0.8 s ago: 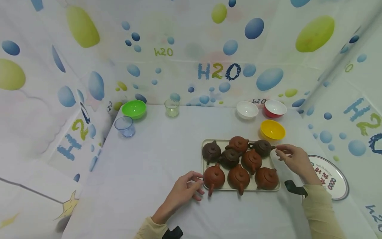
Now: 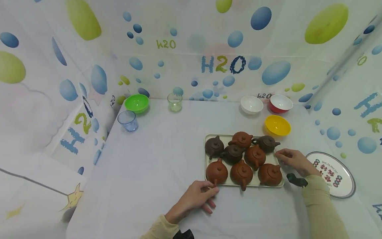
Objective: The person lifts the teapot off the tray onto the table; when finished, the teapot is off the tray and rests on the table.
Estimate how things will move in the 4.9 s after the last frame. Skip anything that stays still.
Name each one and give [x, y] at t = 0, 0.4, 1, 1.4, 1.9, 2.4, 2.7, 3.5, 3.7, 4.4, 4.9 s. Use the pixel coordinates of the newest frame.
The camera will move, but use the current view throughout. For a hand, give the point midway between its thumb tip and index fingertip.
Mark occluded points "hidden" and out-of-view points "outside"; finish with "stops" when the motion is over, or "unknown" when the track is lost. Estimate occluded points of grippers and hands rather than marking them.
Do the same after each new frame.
round red-brown clay teapot: [217, 173] [217, 173] [217, 173] [217, 172] [217, 170] [213, 167] [196, 159] [154, 121] [152, 117] stops
left hand: [215, 191] [215, 188] [215, 189] [215, 189] [212, 188] [206, 184] [191, 174] [150, 133] [148, 127] stops

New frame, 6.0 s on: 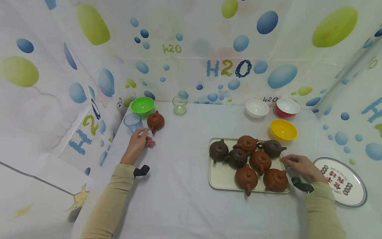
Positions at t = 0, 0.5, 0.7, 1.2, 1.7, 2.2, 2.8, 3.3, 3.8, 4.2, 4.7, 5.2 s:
dark brown clay teapot: [219, 151] [219, 151] [219, 151] [219, 151] [219, 151] [219, 150] [219, 150] [219, 150] [219, 150] [220, 145] [223, 149] [208, 153]
left hand: [142, 130] [155, 135] [165, 138] [205, 158] [215, 160] [216, 160] [214, 158] [215, 158] [215, 159] [215, 156] [216, 159] [198, 163]

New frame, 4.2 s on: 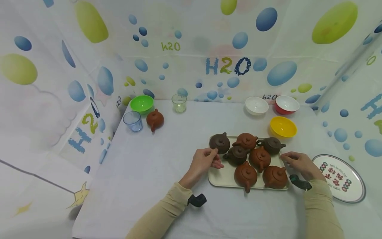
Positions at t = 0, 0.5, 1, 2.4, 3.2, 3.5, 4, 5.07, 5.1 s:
dark brown clay teapot: [220, 143] [223, 147] [207, 151] [173, 119] stops
left hand: [214, 154] [216, 156] [198, 161] [166, 126] [167, 126] [167, 126] [165, 125] [168, 136] [169, 137]

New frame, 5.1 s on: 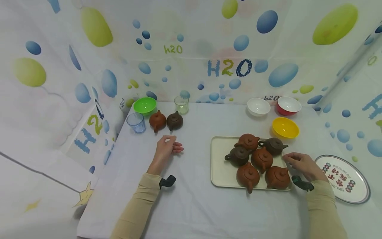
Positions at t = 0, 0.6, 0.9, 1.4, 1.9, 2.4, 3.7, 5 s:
dark brown clay teapot: [239, 156] [239, 156] [239, 156] [239, 156] [240, 156] [240, 156] [241, 154] [213, 138]
left hand: [172, 138] [200, 147] [213, 154] [227, 158] [227, 157] [227, 157] [226, 157] [200, 143]

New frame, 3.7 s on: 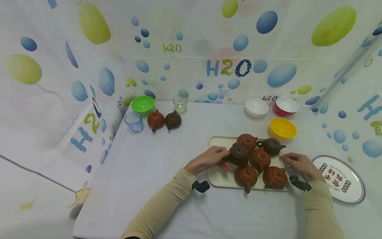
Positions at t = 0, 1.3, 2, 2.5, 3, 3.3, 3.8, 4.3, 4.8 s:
dark brown clay teapot: [239, 154] [211, 138] [194, 118] [190, 117] stops
left hand: [224, 157] [199, 142] [188, 122] [184, 122] [184, 122] [184, 122] [182, 122] [179, 125] [180, 128]

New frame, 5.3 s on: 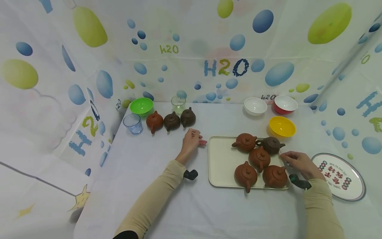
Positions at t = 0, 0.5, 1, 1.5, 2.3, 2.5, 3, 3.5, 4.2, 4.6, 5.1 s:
squat red-brown clay teapot: [245, 142] [245, 142] [246, 143] [245, 143] [245, 144] [245, 144] [243, 140] [244, 143] [232, 145] [208, 151] [176, 156]
left hand: [194, 132] [222, 142] [234, 144] [234, 146] [233, 146] [234, 147] [232, 144] [233, 146] [220, 150] [196, 158] [166, 163]

